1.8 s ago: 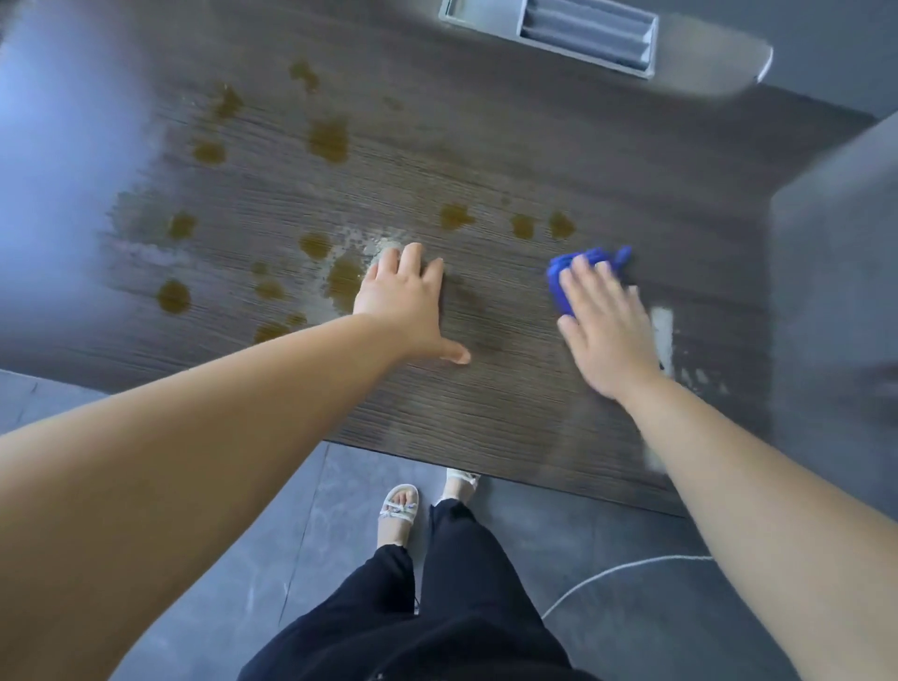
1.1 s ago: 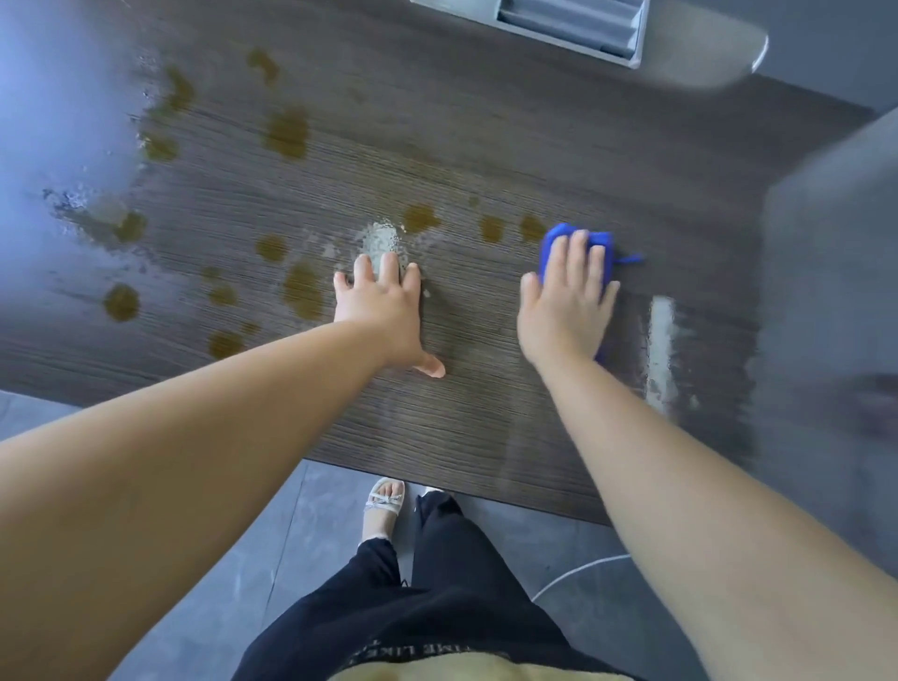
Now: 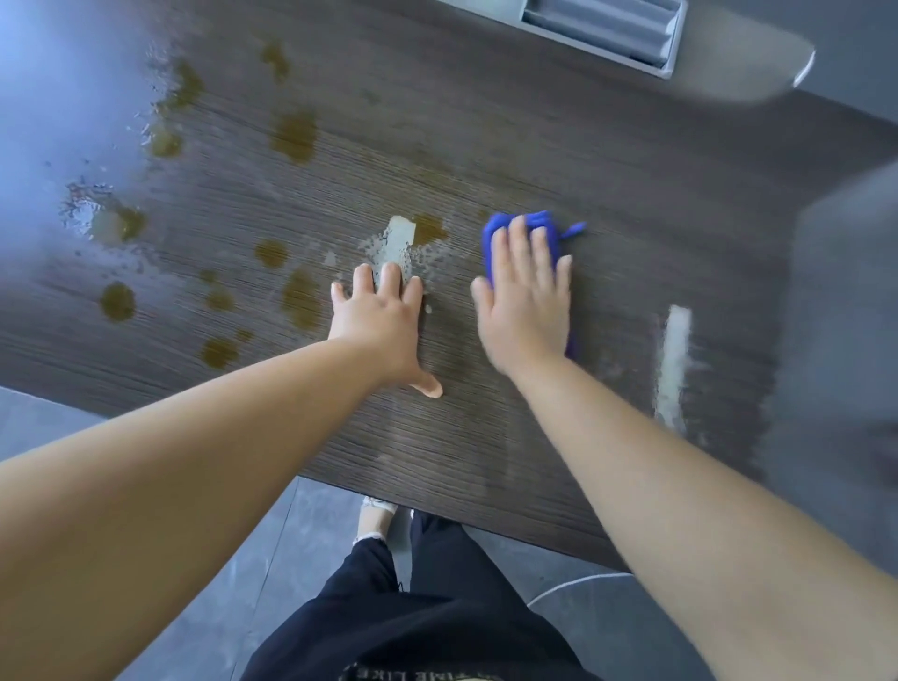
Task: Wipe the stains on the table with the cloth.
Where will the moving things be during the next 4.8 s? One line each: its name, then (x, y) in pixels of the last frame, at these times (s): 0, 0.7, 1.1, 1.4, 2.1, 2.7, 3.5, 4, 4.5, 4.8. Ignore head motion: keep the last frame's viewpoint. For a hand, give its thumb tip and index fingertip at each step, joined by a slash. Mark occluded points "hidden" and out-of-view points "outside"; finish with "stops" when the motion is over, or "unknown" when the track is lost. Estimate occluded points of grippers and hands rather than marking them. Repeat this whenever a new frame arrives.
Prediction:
blue cloth: (525, 264) (541, 287) (549, 304) (680, 210) (573, 217) (584, 213) (548, 122) (526, 109) (535, 127) (570, 154)
left hand: (446, 390)/(413, 282) (448, 389)/(413, 279) (494, 342)/(475, 210) (491, 330)/(505, 198) (490, 328)/(504, 201) (490, 326)/(504, 200) (445, 253)/(422, 148) (427, 269)/(422, 145) stops
right hand: (481, 277)/(507, 230) (523, 323)/(516, 279) (524, 341)/(520, 296) (635, 203)/(671, 174) (538, 249)/(541, 202) (560, 249)/(552, 209) (512, 129)/(532, 86) (489, 118)/(511, 76) (495, 139)/(521, 95) (540, 180)/(544, 140)

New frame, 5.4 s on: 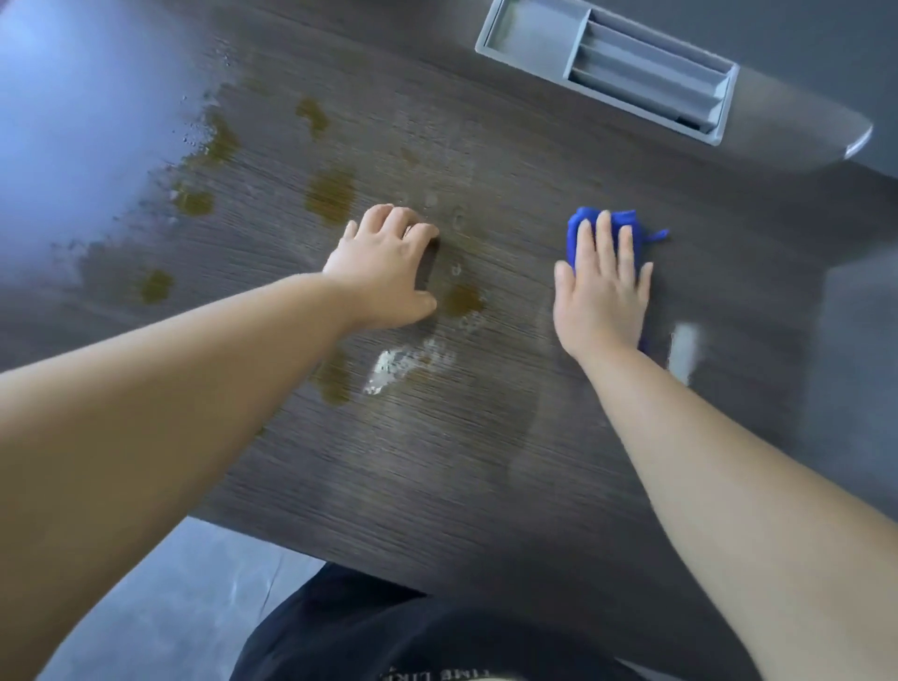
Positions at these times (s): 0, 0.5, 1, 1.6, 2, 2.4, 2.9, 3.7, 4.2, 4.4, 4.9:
blue cloth: (605, 257) (588, 252) (563, 225) (546, 191) (577, 224) (542, 329) (527, 413) (450, 346) (435, 406) (393, 471) (383, 493)
left hand: (435, 293)/(434, 221) (428, 385)/(395, 263) (426, 385)/(395, 258) (429, 383)/(397, 256) (429, 380)/(398, 257) (430, 383)/(395, 258) (390, 434)/(378, 360) (329, 508)/(308, 397) (288, 513)/(287, 384) stops
right hand: (564, 262)/(587, 220) (543, 263)/(571, 219) (525, 242)/(540, 197) (497, 197)/(528, 153) (534, 242)/(557, 198) (515, 368)/(511, 316) (499, 461)/(494, 403) (395, 354)/(431, 304) (380, 404)/(423, 358) (360, 517)/(370, 455) (345, 539)/(363, 472)

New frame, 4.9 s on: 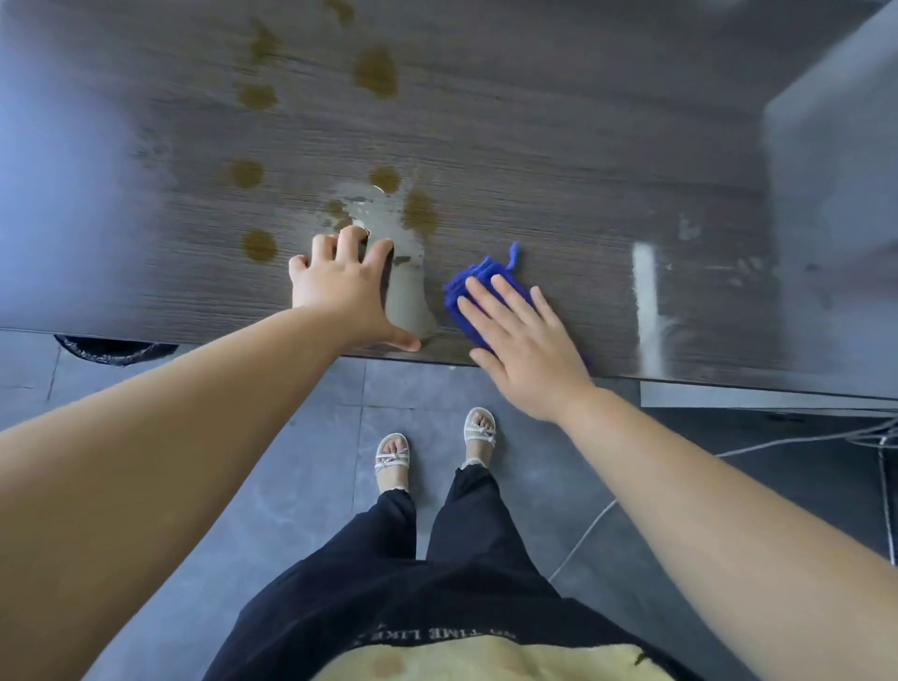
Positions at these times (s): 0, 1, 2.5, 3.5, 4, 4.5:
blue cloth: (494, 309) (436, 279) (350, 224) (373, 269) (400, 260) (399, 256)
left hand: (422, 342)/(387, 241) (344, 327)/(301, 235) (338, 340)/(282, 248) (336, 338)/(280, 244) (335, 338)/(279, 235) (262, 295)/(253, 234)
right hand: (474, 352)/(468, 305) (396, 314)/(405, 262) (319, 261)/(314, 214) (343, 311)/(339, 267) (364, 298)/(362, 247) (355, 288)/(366, 239)

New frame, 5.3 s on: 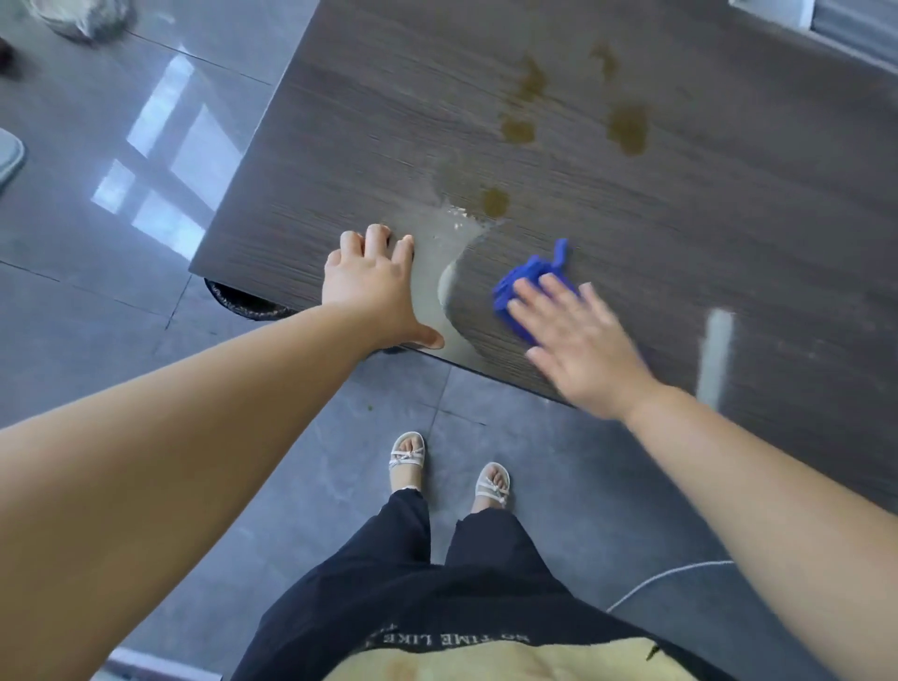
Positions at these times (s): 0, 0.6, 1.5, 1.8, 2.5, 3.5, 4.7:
blue cloth: (547, 306) (570, 269) (486, 261) (506, 195) (468, 317) (573, 255) (666, 127)
left hand: (443, 337)/(406, 232) (446, 337)/(406, 240) (445, 339)/(404, 239) (446, 338)/(407, 234) (368, 280)/(376, 229) (533, 226)/(493, 157) (516, 243)/(463, 131)
right hand: (526, 347)/(511, 301) (538, 302)/(532, 258) (467, 306)/(453, 261) (459, 220)/(478, 168) (454, 363)/(434, 322) (550, 294)/(538, 253) (632, 155)/(630, 120)

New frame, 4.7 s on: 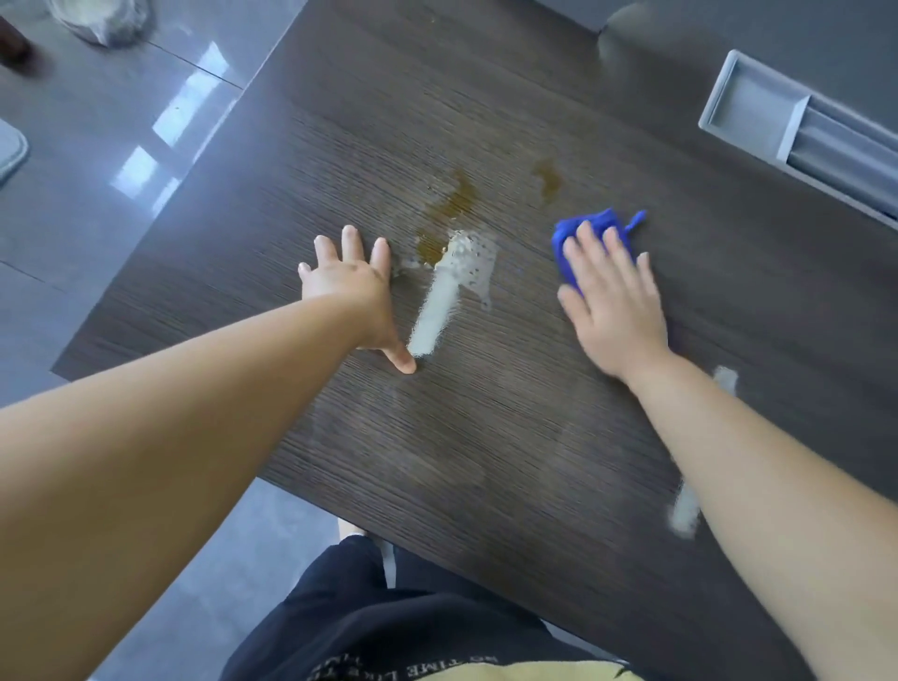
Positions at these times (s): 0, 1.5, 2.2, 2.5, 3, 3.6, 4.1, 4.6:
blue cloth: (600, 261) (494, 229) (537, 204) (426, 240) (446, 252) (490, 324) (530, 244) (558, 217)
left hand: (413, 374)/(380, 241) (415, 371)/(378, 235) (399, 347)/(377, 230) (395, 349)/(355, 225) (396, 349)/(356, 223) (426, 343)/(411, 219) (457, 325)/(448, 211) (473, 310)/(455, 219)
right hand: (559, 287)/(568, 243) (460, 276)/(458, 229) (504, 233)/(508, 192) (391, 277)/(398, 229) (401, 280)/(419, 233) (447, 357)/(460, 307) (481, 263)/(501, 221) (512, 233)/(546, 188)

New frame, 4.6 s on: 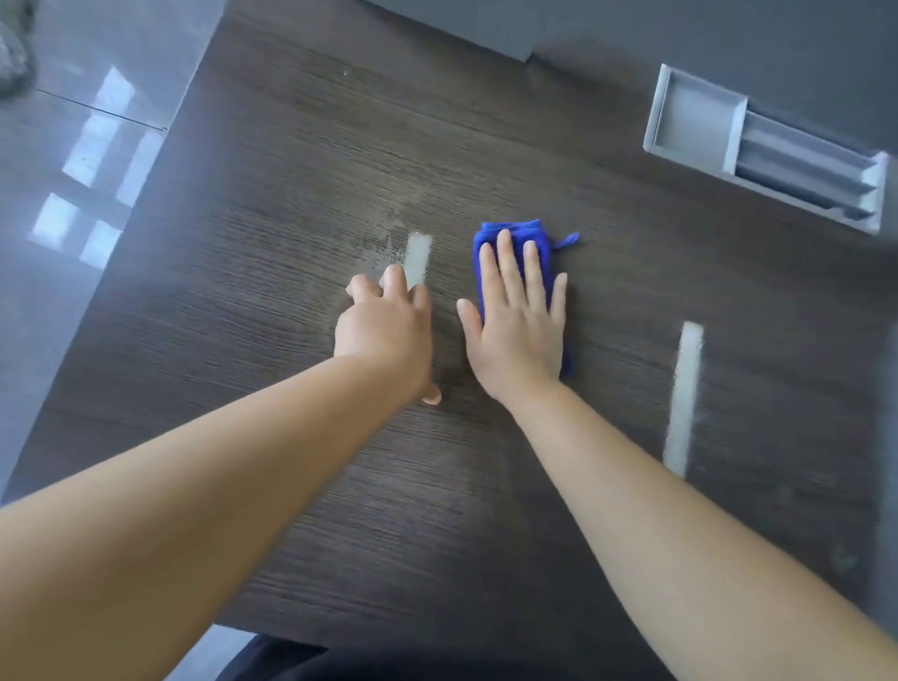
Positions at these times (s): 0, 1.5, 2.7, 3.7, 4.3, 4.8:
blue cloth: (515, 275) (778, 293) (634, 590) (884, 643) (823, 542) (823, 424)
left hand: (442, 392)/(406, 294) (602, 422)/(588, 324) (533, 588)/(551, 520) (744, 631)/(735, 552) (751, 596)/(746, 486) (752, 539)/(740, 422)
right hand: (469, 299)/(497, 244) (736, 294)/(762, 259) (578, 583)/(619, 542) (826, 618)/(868, 586) (779, 563)/(789, 506) (777, 428)/(801, 383)

